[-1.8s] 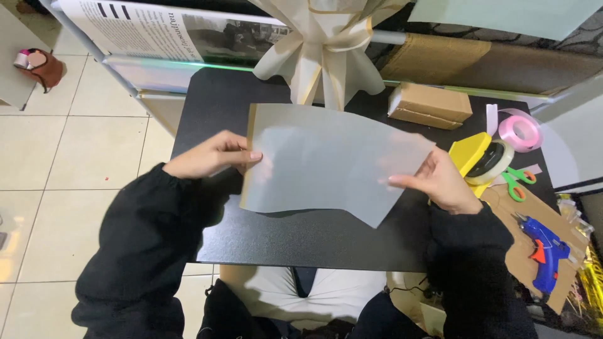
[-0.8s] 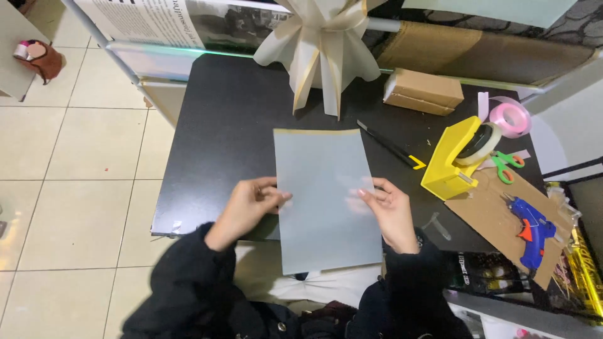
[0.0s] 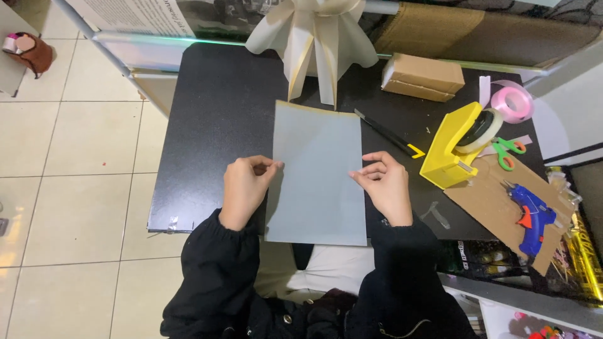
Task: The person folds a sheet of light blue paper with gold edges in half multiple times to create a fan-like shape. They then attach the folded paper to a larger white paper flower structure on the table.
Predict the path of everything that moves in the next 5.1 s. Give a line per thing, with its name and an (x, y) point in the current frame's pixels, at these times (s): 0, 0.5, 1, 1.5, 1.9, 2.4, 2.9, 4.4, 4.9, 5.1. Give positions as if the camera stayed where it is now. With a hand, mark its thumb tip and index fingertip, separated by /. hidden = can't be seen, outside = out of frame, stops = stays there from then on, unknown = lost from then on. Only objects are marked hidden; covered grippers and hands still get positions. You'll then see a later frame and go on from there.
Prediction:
light blue paper sheet with gold edge: (317, 171) (323, 178) (319, 177) (329, 178) (331, 175) (330, 176) (327, 179) (327, 178) (328, 168) (331, 153)
left hand: (275, 165)/(275, 164) (306, 172)/(304, 174) (290, 168)/(285, 173) (320, 175)/(315, 181) (313, 168)/(313, 174) (312, 165)/(306, 173) (321, 175)/(315, 179) (318, 172)/(317, 171) (297, 163)/(297, 173) (279, 148)/(282, 154)
right hand: (354, 175)/(364, 160) (341, 183)/(347, 177) (348, 178)/(356, 169) (339, 175)/(341, 169) (354, 169)/(357, 167) (352, 170)/(358, 162) (336, 173)/(342, 173) (332, 178)/(333, 177) (362, 160)/(358, 160) (381, 144)/(375, 141)

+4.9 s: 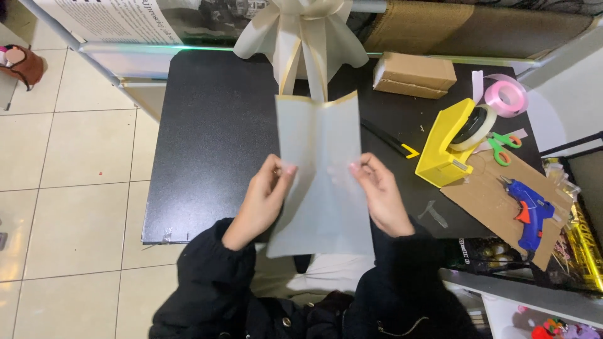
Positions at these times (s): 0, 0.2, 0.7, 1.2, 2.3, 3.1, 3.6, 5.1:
light blue paper sheet with gold edge: (320, 173) (323, 158) (313, 142) (309, 145) (305, 181) (243, 159) (236, 159) (239, 153)
left hand: (289, 170)/(289, 180) (270, 156)/(273, 161) (291, 141)/(285, 147) (282, 147)/(278, 139) (263, 180)/(263, 173) (211, 181)/(172, 166) (193, 171)/(183, 174) (185, 154)/(186, 157)
right hand: (354, 164)/(350, 164) (373, 147)/(368, 144) (338, 137)/(341, 132) (341, 137)/(348, 130) (350, 174)/(357, 154) (293, 169)/(294, 153) (277, 163)/(282, 138) (276, 140)/(279, 138)

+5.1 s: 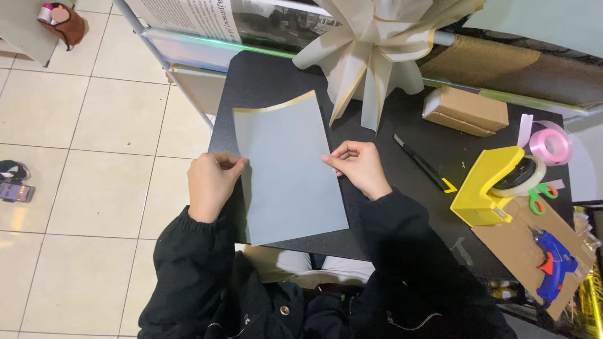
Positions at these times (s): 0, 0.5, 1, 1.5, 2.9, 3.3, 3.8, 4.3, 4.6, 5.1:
light blue paper sheet with gold edge: (289, 167) (292, 164) (288, 161) (276, 160) (302, 167) (308, 169) (313, 173) (317, 172) stops
left hand: (240, 161)/(240, 164) (272, 154)/(271, 157) (273, 148)/(256, 134) (274, 154)/(256, 137) (291, 163)/(285, 164) (293, 170)/(296, 173) (305, 178)/(283, 158) (310, 173)/(305, 164) (310, 170)/(303, 163) (310, 165)/(304, 161)
right hand: (326, 160)/(329, 158) (306, 158)/(308, 157) (309, 155)/(310, 145) (286, 156)/(287, 149) (310, 164)/(312, 158) (321, 169)/(334, 172) (319, 177)/(324, 159) (323, 174)/(329, 166) (318, 168)/(324, 156) (324, 165)/(335, 154)

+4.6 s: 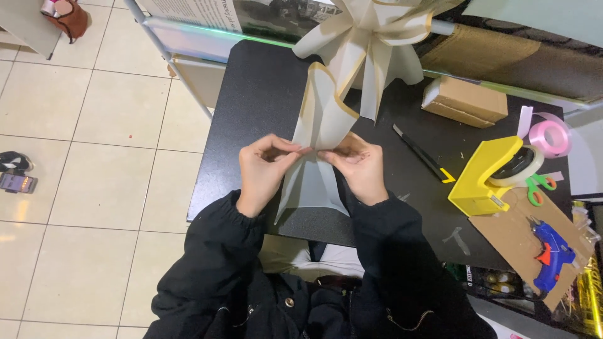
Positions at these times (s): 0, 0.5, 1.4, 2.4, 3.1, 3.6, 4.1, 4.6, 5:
light blue paper sheet with gold edge: (315, 151) (316, 155) (313, 166) (304, 195) (315, 194) (313, 167) (331, 180) (330, 172) (341, 159)
left hand: (307, 153)/(300, 146) (308, 148)/(301, 144) (318, 171)/(314, 169) (305, 204)/(308, 188) (297, 200)/(310, 183) (310, 171)/(306, 164) (325, 185)/(325, 177) (337, 175)/(333, 163) (348, 152)/(340, 151)
right hand: (316, 152)/(322, 139) (322, 150)/(333, 139) (401, 147)/(402, 90) (403, 153)/(409, 148) (351, 191)/(344, 171) (472, 121)/(471, 59) (349, 166)/(355, 131) (431, 105)/(423, 83) (344, 158)/(354, 138)

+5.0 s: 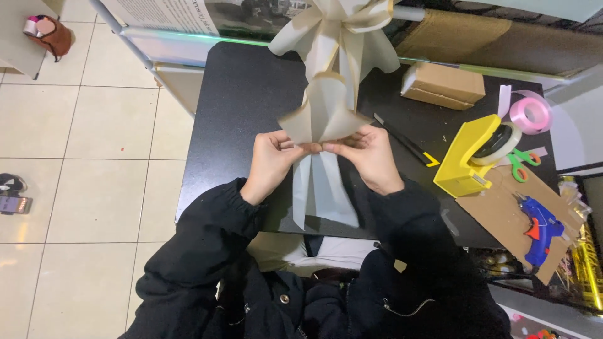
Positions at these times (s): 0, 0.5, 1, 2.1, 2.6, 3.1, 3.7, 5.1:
light blue paper sheet with gold edge: (318, 149) (324, 140) (327, 132) (326, 140) (325, 140) (310, 134) (304, 117) (322, 149)
left hand: (323, 141)/(317, 141) (308, 134)/(313, 141) (316, 129)/(320, 124) (320, 142)/(319, 135) (327, 140)/(325, 127) (310, 122)/(306, 119) (298, 106)/(284, 108) (326, 142)/(322, 134)
right hand: (322, 148)/(330, 128) (328, 138)/(336, 128) (334, 135)/(356, 127) (333, 140)/(357, 143) (334, 142)/(356, 141) (340, 166)/(341, 140) (339, 180)/(343, 175) (360, 158)/(358, 134)

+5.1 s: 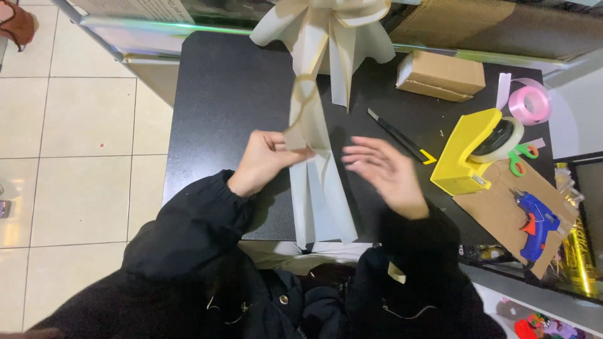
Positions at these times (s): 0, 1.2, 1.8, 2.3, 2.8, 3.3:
left hand: (318, 152)/(314, 141) (320, 159)/(319, 147) (317, 161)/(315, 149) (321, 163)/(320, 152) (327, 163)/(324, 151) (324, 151)/(312, 133)
right hand: (355, 167)/(353, 139) (327, 159)/(335, 151) (328, 160)/(334, 153) (325, 162)/(328, 144) (326, 163)/(328, 145) (330, 155)/(340, 128)

